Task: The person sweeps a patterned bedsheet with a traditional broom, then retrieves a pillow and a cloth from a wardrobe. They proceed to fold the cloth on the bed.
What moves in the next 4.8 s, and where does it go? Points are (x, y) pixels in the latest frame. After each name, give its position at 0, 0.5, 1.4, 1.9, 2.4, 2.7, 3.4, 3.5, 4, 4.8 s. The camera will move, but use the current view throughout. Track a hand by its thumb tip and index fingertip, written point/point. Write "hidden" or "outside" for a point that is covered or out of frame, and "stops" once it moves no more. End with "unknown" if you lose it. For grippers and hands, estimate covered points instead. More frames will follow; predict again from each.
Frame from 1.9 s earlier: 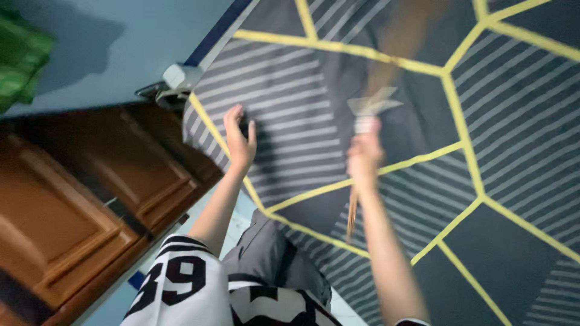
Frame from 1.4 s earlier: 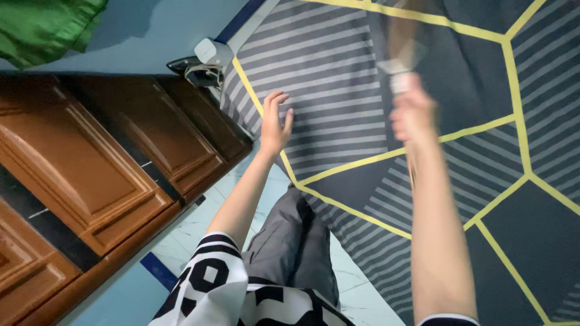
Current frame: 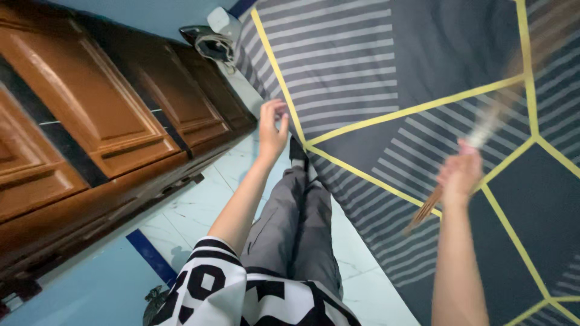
stick broom tied with white string: (478, 137) (358, 160) (273, 195) (316, 172) (276, 162) (328, 221) (342, 270) (351, 279) (381, 277) (381, 304)
left hand: (285, 114)/(284, 105) (264, 122)/(265, 118) (228, 181)/(230, 176) (233, 189)/(237, 185) (241, 193)/(244, 189) (244, 201)/(248, 196) (255, 204)/(258, 201) (254, 202)/(258, 199) (298, 224)/(302, 223) (376, 293)/(380, 292)
right hand: (468, 152)/(457, 147) (359, 177)/(360, 178) (279, 197)/(282, 202) (311, 183)/(324, 186) (284, 183)/(296, 186) (330, 229)/(338, 230) (347, 279)/(357, 283) (355, 293)/(361, 292) (369, 285)/(366, 284) (382, 325)/(380, 320)

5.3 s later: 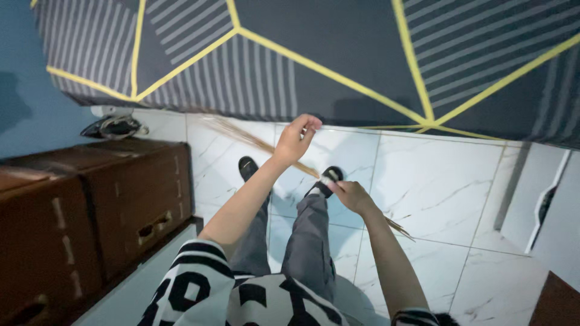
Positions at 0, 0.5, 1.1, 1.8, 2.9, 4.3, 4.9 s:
stick broom tied with white string: (327, 181) (409, 136) (408, 74) (354, 1) outside outside outside
left hand: (315, 126)/(318, 123) (343, 112)/(347, 109) (338, 38)/(343, 35) outside outside outside outside
right hand: (350, 175)/(354, 184) (418, 145)/(415, 156) (407, 95)/(404, 92) outside outside outside outside

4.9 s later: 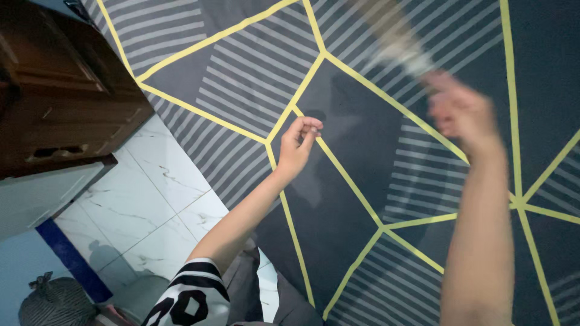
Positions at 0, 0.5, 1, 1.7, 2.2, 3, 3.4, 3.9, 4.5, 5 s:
stick broom tied with white string: (417, 63) (291, 106) (235, 91) (209, 70) (276, 193) (338, 270) outside outside outside outside
left hand: (315, 129)/(319, 125) (301, 127)/(305, 125) (243, 123)/(246, 121) (205, 127)/(209, 125) (256, 161)/(260, 160) (363, 258)/(369, 261) (416, 315)/(420, 309) outside (577, 314)/(579, 293) (553, 309)/(549, 275)
right hand: (438, 101)/(432, 90) (329, 113)/(320, 105) (268, 106)/(257, 92) (254, 102)/(246, 85) (294, 215)/(291, 209) (348, 294)/(344, 289) outside outside outside outside

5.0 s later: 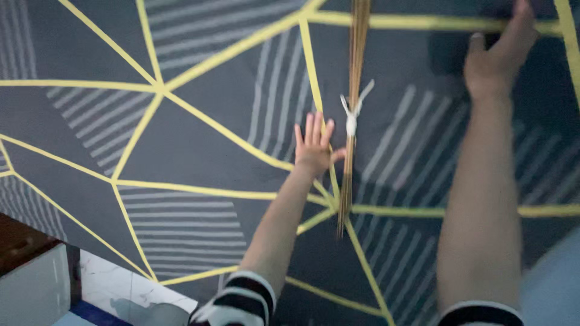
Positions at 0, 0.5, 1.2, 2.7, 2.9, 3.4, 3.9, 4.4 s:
stick broom tied with white string: (352, 124) (352, 124) (352, 124) (214, 283) (210, 289) (217, 305) (225, 304) (222, 309)
single thin broom stick: hidden hidden (407, 181) outside outside (300, 325) outside outside
left hand: (346, 151)/(330, 119) (348, 152)/(333, 121) (352, 144)/(335, 119) (193, 293)/(208, 291) (188, 296)/(204, 293) (191, 307)/(206, 303) (196, 305)/(212, 298) (194, 311)/(211, 303)
right hand: (480, 42)/(520, 9) outside (381, 214)/(406, 206) (259, 319)/outside (249, 324)/outside (268, 303)/(270, 307) outside (258, 321)/(259, 321)

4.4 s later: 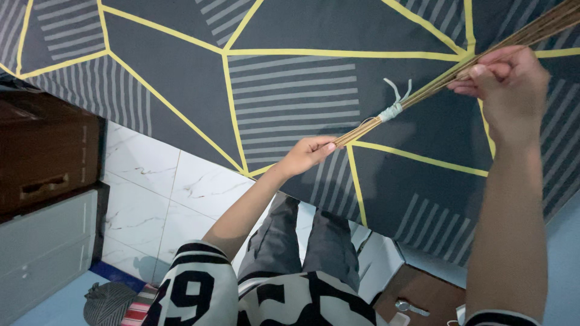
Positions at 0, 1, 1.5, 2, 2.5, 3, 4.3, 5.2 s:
stick broom tied with white string: (391, 111) (387, 101) (380, 113) (382, 120) (425, 107) (419, 165) (425, 141) (249, 167)
single thin broom stick: (530, 47) (493, 45) hidden hidden hidden hidden hidden hidden
left hand: (334, 146)/(344, 146) (337, 141)/(347, 138) (333, 148)/(338, 142) (338, 156)/(343, 152) (382, 157)/(385, 147) (350, 171)/(350, 166) (314, 148)/(319, 143) (210, 155)/(214, 148)
right hand: (480, 62)/(483, 60) (419, 84)/(419, 79) (443, 77)/(429, 89) (408, 101)/(399, 109) (407, 117)/(406, 116) (401, 172)/(395, 171) (418, 151)/(411, 158) (268, 167)/(271, 169)

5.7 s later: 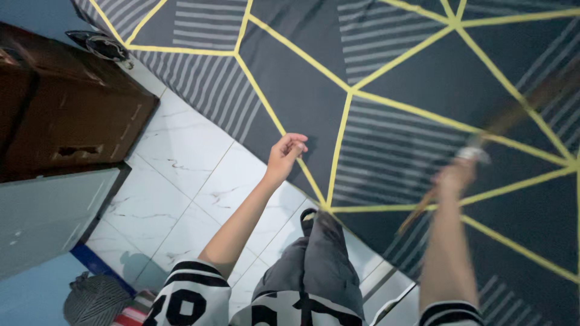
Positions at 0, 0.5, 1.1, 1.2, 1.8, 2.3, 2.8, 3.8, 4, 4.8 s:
stick broom tied with white string: (469, 153) (458, 65) (359, 53) (447, 35) (350, 4) outside outside outside outside outside
left hand: (302, 144)/(305, 140) (308, 81)/(311, 76) (307, 59)/(309, 54) (301, 57)/(304, 53) (239, 33)/(242, 28) (200, 31)/(199, 24) (224, 27)/(196, 4) (233, 16)/(197, 1) (235, 17)/(200, 5) (234, 15)/outside
right hand: (455, 154)/(449, 151) (450, 84)/(442, 88) (373, 67)/(367, 67) (434, 46)/(424, 53) (341, 24)/(343, 18) outside outside outside outside outside

